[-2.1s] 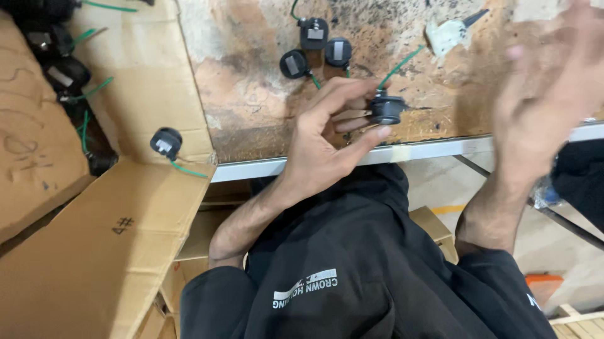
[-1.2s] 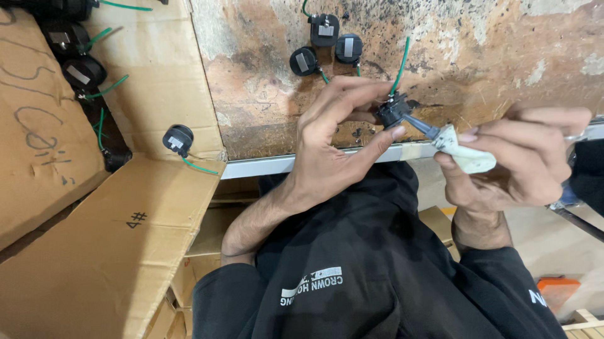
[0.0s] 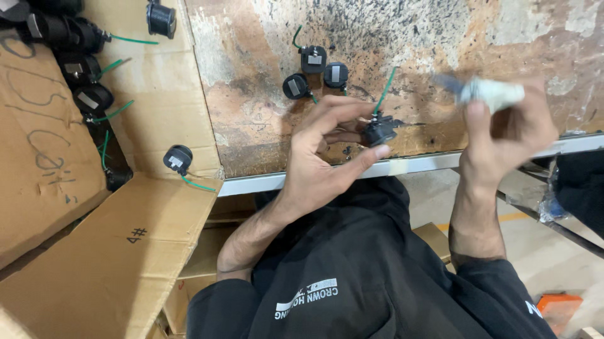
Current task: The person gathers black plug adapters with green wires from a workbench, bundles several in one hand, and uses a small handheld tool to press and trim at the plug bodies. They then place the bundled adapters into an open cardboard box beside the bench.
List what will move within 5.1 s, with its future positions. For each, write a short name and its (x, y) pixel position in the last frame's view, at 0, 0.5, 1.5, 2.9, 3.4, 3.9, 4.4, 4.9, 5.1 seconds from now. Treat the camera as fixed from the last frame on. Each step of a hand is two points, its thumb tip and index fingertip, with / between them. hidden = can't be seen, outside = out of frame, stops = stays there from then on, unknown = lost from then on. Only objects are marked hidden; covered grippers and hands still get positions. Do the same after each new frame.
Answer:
white glue tube with dark nozzle: (483, 92) (435, 64) stops
black adapter with green wire: (378, 131) (426, 147) hidden hidden hidden hidden hidden hidden hidden
black adapter with green wire: (296, 87) (296, 87) (332, 123) (330, 118) (330, 118) (342, 124) (380, 144) (427, 161) (518, 114)
black adapter with green wire: (313, 59) (313, 59) (313, 59) (313, 59) (381, 123) (440, 150) (405, 151) (450, 163) (529, 119)
black adapter with green wire: (336, 74) (336, 74) (380, 109) (437, 141) (416, 139) (426, 143) (415, 158) (436, 140) hidden
left hand: (381, 151)/(376, 110) (381, 169)/(395, 137) (346, 131)/(343, 112) (358, 118)/(338, 88) (368, 140)/(372, 107) (348, 137)/(337, 116) (373, 162)/(363, 145) (289, 161)/(280, 161) (274, 169)/(265, 172)
right hand: (462, 101)/(479, 90) (472, 129)/(472, 144) (363, 124)/(381, 92) (423, 174)/(428, 127) (376, 139)/(397, 111) (414, 171)/(437, 130) (371, 161)/(390, 141) (418, 174)/(437, 163) (469, 132)/(491, 117)

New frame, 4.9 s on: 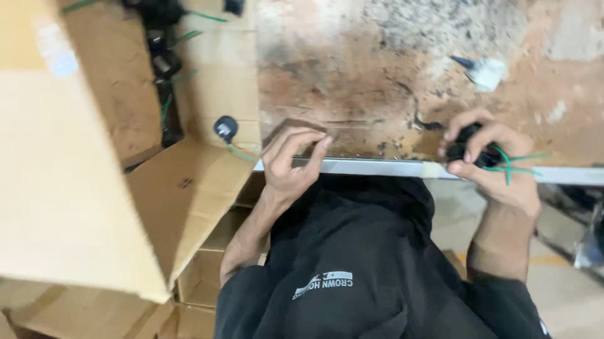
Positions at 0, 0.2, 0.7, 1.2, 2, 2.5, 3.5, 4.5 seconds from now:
black adapter with green wire: (460, 152) (559, 118) hidden hidden hidden hidden hidden hidden
black adapter with green wire: (483, 154) (572, 120) hidden hidden hidden hidden hidden hidden
black adapter with green wire: (226, 127) (226, 127) hidden hidden (242, 116) (238, 120) (310, 86) (310, 86)
left hand: (325, 138)/(318, 135) (310, 144)/(303, 144) (304, 124)/(267, 98) (277, 114)/(259, 109) (280, 112)/(265, 106) (275, 113)/(259, 104) (300, 132)/(236, 100) (340, 136)/(339, 119)
right hand: (448, 166)/(469, 158) (506, 136)/(530, 121) (277, 97)/outside (92, 1)/outside (138, 19)/outside (165, 48)/(145, 6) (267, 90)/(237, 18) (398, 146)/(416, 117)

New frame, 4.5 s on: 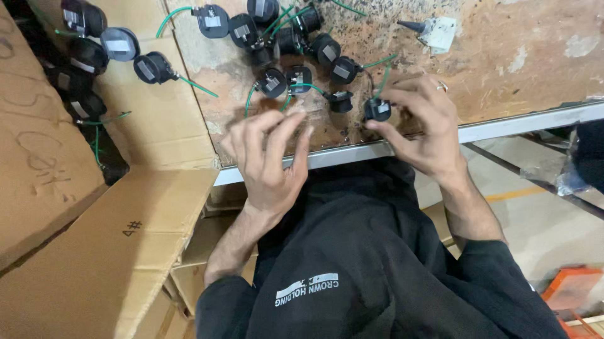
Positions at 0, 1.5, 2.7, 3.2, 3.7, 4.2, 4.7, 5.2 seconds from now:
black adapter with green wire: (377, 109) (399, 87) (369, 136) (370, 145) (360, 139) (367, 138) (374, 116) (356, 131)
black adapter with green wire: (343, 70) (367, 78) (333, 119) (337, 122) (330, 113) (328, 115) (338, 101) (318, 123)
right hand: (373, 126)/(386, 90) (362, 98)/(378, 66) (344, 132)/(360, 117) (343, 138)/(358, 125) (338, 129)/(353, 119) (337, 133)/(352, 116) (340, 119)/(357, 94) (325, 143)/(335, 116)

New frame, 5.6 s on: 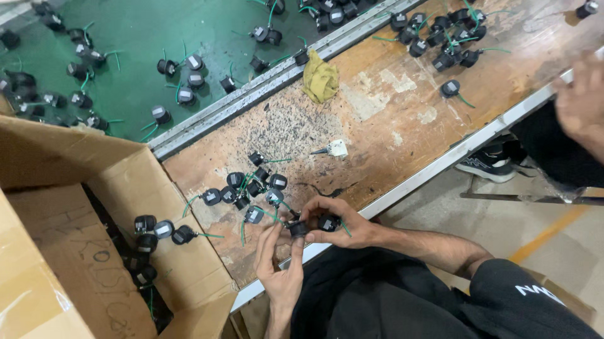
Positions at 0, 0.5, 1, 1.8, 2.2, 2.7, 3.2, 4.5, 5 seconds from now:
black adapter with green wire: (254, 215) (254, 215) (254, 215) (254, 215) (267, 197) stops
black adapter with green wire: (328, 222) (332, 204) (332, 202) (347, 190) (354, 184) (328, 189) (343, 195) (363, 191) hidden
black adapter with green wire: (297, 228) (302, 210) (298, 214) (350, 197) (344, 159) (329, 179) (335, 192) hidden hidden
black adapter with green wire: (294, 212) (294, 212) (294, 212) (294, 212) (294, 212) (294, 212) (316, 203) (351, 168) hidden
black adapter with green wire: (274, 197) (274, 197) (274, 197) (274, 197) (274, 197) (274, 197) (274, 197) (304, 188) (294, 184)
left hand: (298, 238)/(281, 221) (301, 222)/(285, 204) (305, 227)/(288, 205) (278, 230)/(270, 224) (282, 215)/(270, 201) (282, 217)/(274, 205) (278, 221)/(273, 206) (307, 200)/(298, 177) (307, 195)/(286, 180)
right hand: (308, 238)/(305, 219) (320, 219)/(312, 194) (324, 218)/(317, 194) (354, 186)/(340, 197) (363, 146)/(335, 169) (327, 203)/(320, 182) (320, 210)/(320, 192) (359, 179)/(362, 170) unknown

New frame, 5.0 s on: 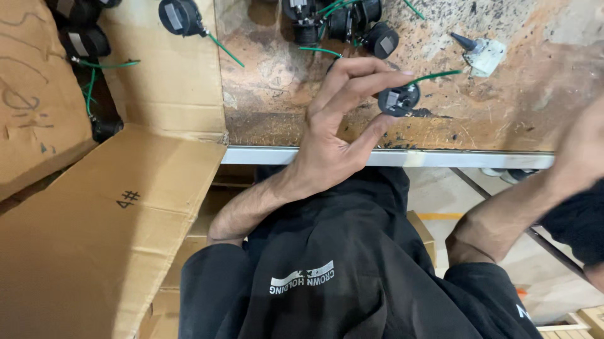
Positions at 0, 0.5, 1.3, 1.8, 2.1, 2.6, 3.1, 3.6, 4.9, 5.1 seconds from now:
white glue tube with dark nozzle: (482, 55) (490, 80) (465, 120) (465, 121) (484, 103) (483, 137) (457, 144) (452, 145) (550, 27) (550, 27)
black adapter with green wire: (398, 98) (387, 99) (404, 119) (403, 120) (401, 116) (404, 110) (412, 114) (409, 112) hidden hidden
left hand: (391, 119)/(397, 86) (388, 121)/(391, 84) (402, 136)/(415, 97) (400, 137)/(415, 102) (397, 137)/(404, 94) (390, 137)/(394, 96) (399, 138)/(404, 100) (397, 135)/(402, 98) (319, 114)/(297, 57) (326, 99)/(275, 4)

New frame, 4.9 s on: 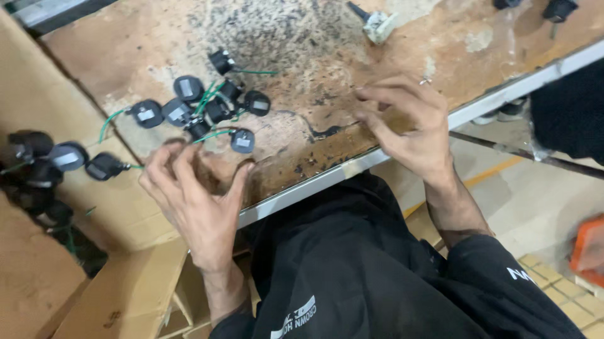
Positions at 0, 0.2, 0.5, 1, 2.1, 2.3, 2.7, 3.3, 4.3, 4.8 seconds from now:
black adapter with green wire: (243, 141) (243, 141) (243, 141) (260, 143) (313, 142) (331, 140) (373, 112) (344, 137) (356, 134) (346, 153)
black adapter with green wire: (257, 103) (257, 103) (260, 107) (356, 120) (356, 141) (360, 133) (374, 141) (353, 148) hidden hidden
black adapter with green wire: (197, 128) (197, 128) (197, 128) (197, 128) (197, 128) (197, 128) (259, 129) (310, 141) (349, 140) hidden
black adapter with green wire: (219, 109) (219, 109) (219, 109) (219, 109) (219, 109) (219, 109) (219, 109) (219, 109) (296, 143) (310, 159)
black adapter with green wire: (147, 113) (146, 109) (161, 95) (192, 84) stops
black adapter with green wire: (176, 112) (176, 112) (189, 103) (234, 98) stops
left hand: (247, 170)/(197, 144) (247, 156)/(153, 122) (253, 147)/(186, 113) (254, 158)/(230, 135) (261, 144)/(272, 146) (257, 150)/(265, 132) (268, 139)/(252, 116) (305, 153)/(285, 128) (315, 154)/(292, 119) (334, 171)/(297, 140)
right hand: (364, 113)/(367, 94) (297, 125)/(288, 102) (267, 118)/(253, 90) (374, 127)/(351, 112) (318, 154)/(325, 133) (340, 150)/(344, 125) (399, 122)/(364, 109) (320, 157)/(324, 125) (334, 152)/(341, 130) (324, 169)/(327, 140)

